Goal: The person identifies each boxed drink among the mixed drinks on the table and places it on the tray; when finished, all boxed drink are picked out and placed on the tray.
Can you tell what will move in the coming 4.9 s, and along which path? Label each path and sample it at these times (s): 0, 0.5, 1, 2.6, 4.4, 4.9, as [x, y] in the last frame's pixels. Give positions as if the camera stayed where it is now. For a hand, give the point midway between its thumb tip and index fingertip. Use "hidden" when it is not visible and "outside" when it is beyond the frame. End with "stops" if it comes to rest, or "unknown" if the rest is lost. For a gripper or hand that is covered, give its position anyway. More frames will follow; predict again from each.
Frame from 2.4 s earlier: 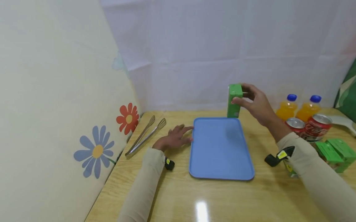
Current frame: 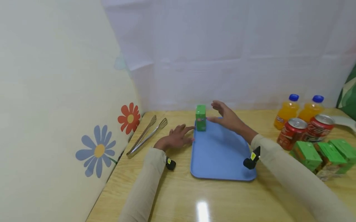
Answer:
right hand: [199, 109] [214, 103] [250, 106] [331, 149] unknown

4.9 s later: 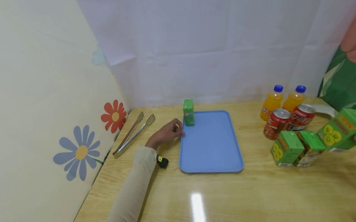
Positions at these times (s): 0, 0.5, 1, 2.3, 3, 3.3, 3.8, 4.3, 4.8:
green carton with yellow flowers: hidden [324, 107] [273, 95] [227, 99] [209, 104] [205, 107] [201, 111] stops

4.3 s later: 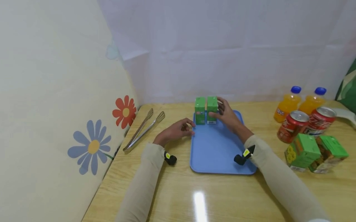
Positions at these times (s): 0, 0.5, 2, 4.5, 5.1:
green and brown drink carton: [329, 154] [329, 154] [329, 154] hidden [322, 106]
right hand: [202, 104] [217, 97] [313, 124] unknown

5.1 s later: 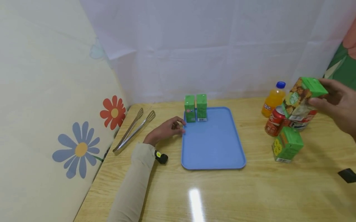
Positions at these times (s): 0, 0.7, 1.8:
green and brown drink carton: [303, 99] [270, 90] [231, 93]
right hand: [296, 91] [264, 83] [222, 85]

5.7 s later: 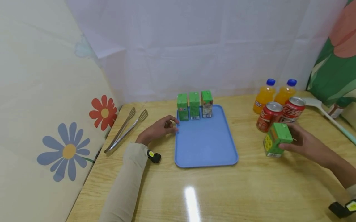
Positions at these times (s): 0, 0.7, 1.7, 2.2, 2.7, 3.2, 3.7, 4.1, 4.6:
green carton with yellow flowers: [278, 140] [277, 138] [251, 109] [234, 99] [222, 100] [218, 103] stops
right hand: [265, 133] [265, 130] [240, 102] [223, 92] [210, 93] [206, 97] [207, 97] [212, 92] [228, 85]

